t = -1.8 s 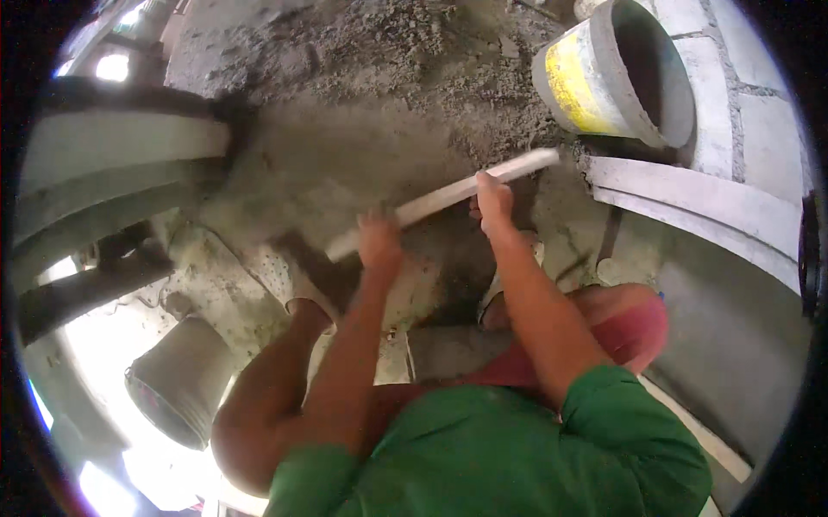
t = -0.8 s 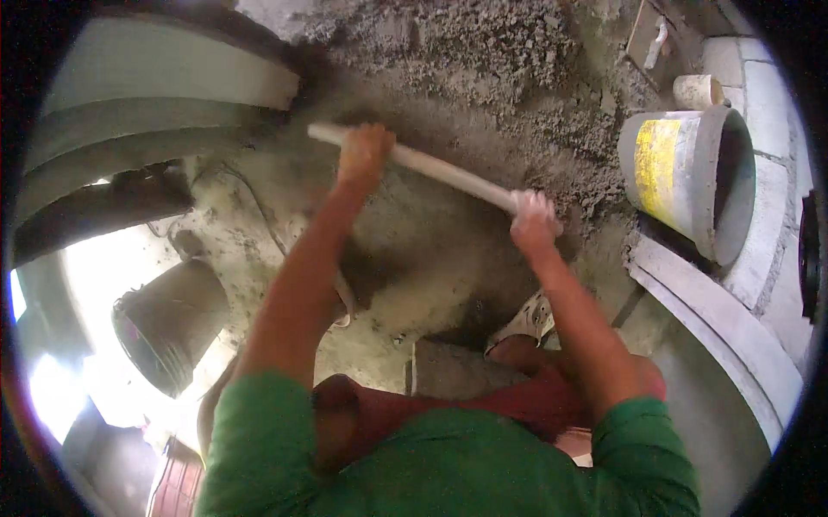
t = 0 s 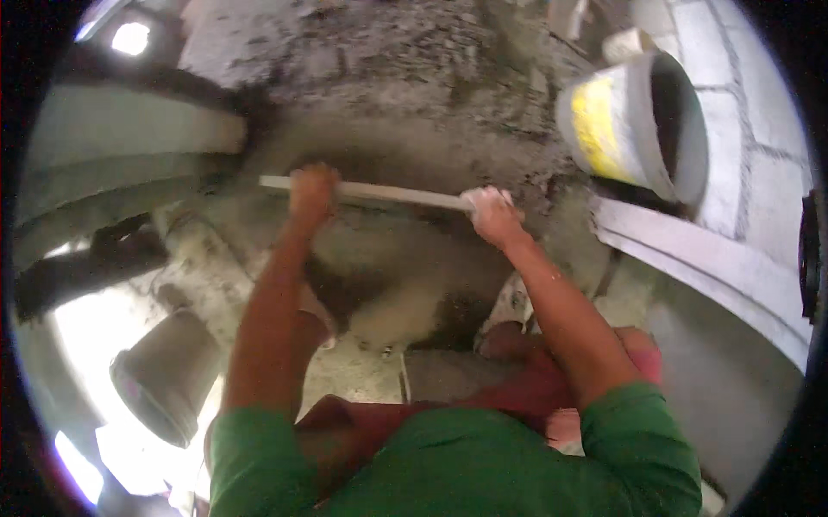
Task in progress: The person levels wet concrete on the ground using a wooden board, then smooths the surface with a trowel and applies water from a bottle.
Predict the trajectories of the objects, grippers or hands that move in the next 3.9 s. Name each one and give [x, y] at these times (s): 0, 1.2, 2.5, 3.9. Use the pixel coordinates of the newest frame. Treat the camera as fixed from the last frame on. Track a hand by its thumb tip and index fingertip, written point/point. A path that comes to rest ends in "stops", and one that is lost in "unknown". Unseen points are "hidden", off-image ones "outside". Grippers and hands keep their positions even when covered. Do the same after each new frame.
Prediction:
wooden board: [392, 195] [480, 227] [337, 243] [354, 214]
left hand: [330, 186]/[331, 181] [421, 220]/[426, 213] [315, 215]/[294, 225] [344, 195]/[324, 200]
right hand: [479, 209]/[468, 197] [540, 244]/[535, 232] [409, 280]/[409, 264] [434, 256]/[441, 240]

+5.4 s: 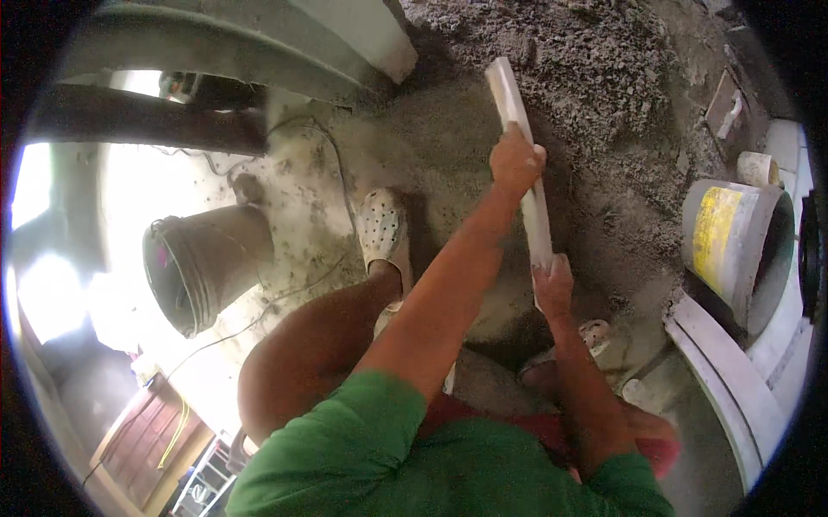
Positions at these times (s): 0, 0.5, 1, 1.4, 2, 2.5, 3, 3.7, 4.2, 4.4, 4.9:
wooden board: [529, 181] [504, 186] [457, 198] [554, 190] [551, 194] [503, 181] [482, 187] [685, 172] [543, 127] [470, 187] [493, 236]
left hand: [533, 148]/[508, 135] [504, 149]/[476, 150] [456, 170]/[431, 171] [565, 165]/[546, 154] [555, 168]/[529, 154] [502, 154]/[483, 150] [475, 163]/[452, 155] [539, 290]/[532, 253] [517, 201]/[497, 184] [512, 222]/[496, 216] [502, 220]/[500, 231]
right hand: [537, 269]/[550, 260] [540, 265]/[549, 249] [528, 263]/[536, 245] [555, 279]/[568, 273] [571, 278]/[581, 271] [545, 265]/[557, 250] [539, 258]/[549, 243] [657, 224]/[667, 217] [539, 255]/[554, 243] [504, 272]/[516, 257] [522, 275]/[528, 263]

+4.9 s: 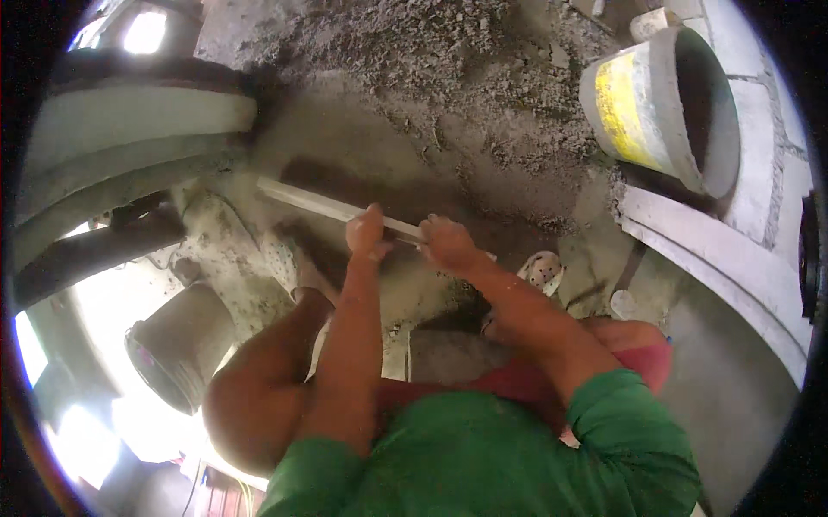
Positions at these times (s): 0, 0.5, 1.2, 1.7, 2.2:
wooden board: [378, 222] [397, 78] [716, 154] [745, 182] [711, 216]
left hand: [377, 204]/[382, 214] [428, 68]/[426, 89] unknown
right hand: [425, 243]/[427, 229] [485, 109]/[487, 98] [698, 207]/[698, 168] [664, 244]/[665, 213] [642, 273]/[653, 229]

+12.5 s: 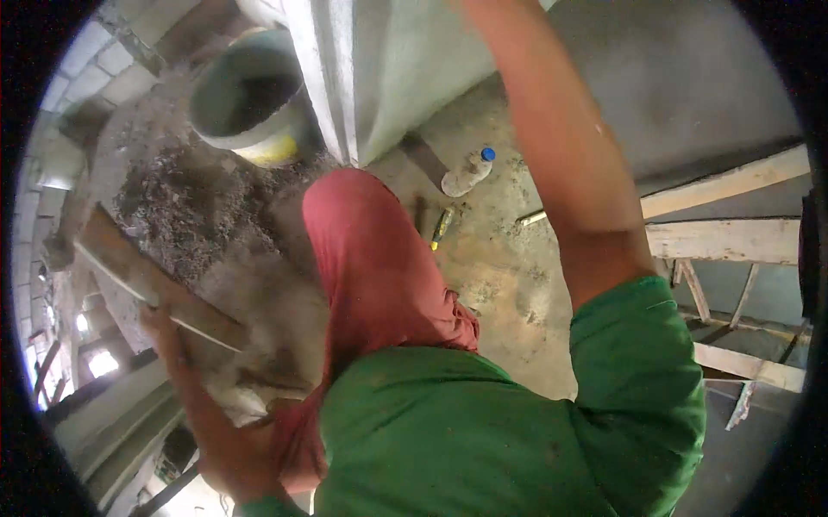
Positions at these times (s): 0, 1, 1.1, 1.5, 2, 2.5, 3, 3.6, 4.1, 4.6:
wooden board: [155, 287] [275, 474] [325, 475] hidden hidden hidden hidden hidden hidden hidden
trowel with yellow and black handle: [435, 222] hidden hidden hidden hidden [528, 167] [304, 210] [277, 271] [284, 245] [254, 206]
plastic water bottle with blue cap: [467, 173] [441, 192] [443, 194] [394, 218] [394, 218] [394, 218] [394, 218] [394, 218] [394, 218] hidden
left hand: [165, 301]/[155, 299] [265, 468]/[261, 463] [282, 451]/[280, 447] [298, 431]/[297, 429] [278, 431]/[278, 429] [63, 382]/[59, 367] [98, 381]/[97, 377] [117, 366]/[110, 360] [123, 360]/[114, 353] [122, 372]/[111, 364]

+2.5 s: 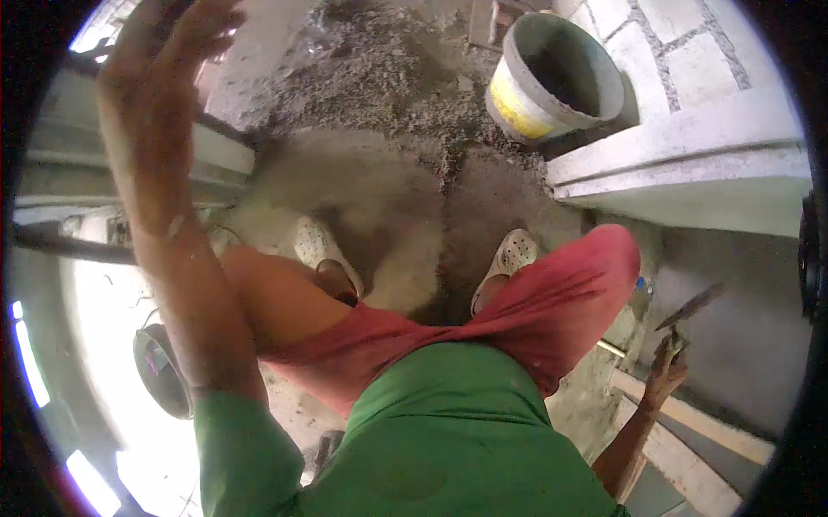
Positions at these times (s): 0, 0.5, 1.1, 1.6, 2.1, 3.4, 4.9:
trowel with yellow and black handle: [682, 319] [504, 183] [432, 197] [461, 187] [472, 137] [492, 158] [463, 289]
plastic water bottle with blue cap: [639, 283] [639, 283] [639, 283] [639, 283] hidden hidden [696, 299]
left hand: [206, 7]/outside [212, 82]/[209, 79] [273, 97]/[263, 83] [286, 102]/[278, 83] [263, 110]/[253, 88] [301, 117]/[292, 93] [467, 154]/[455, 95]
right hand: [666, 343]/[668, 335] [515, 204]/[525, 208] [444, 223]/[453, 222] [476, 211]/[484, 211] [486, 163]/[493, 162] [495, 183]/[500, 190] [740, 318]/[743, 310]

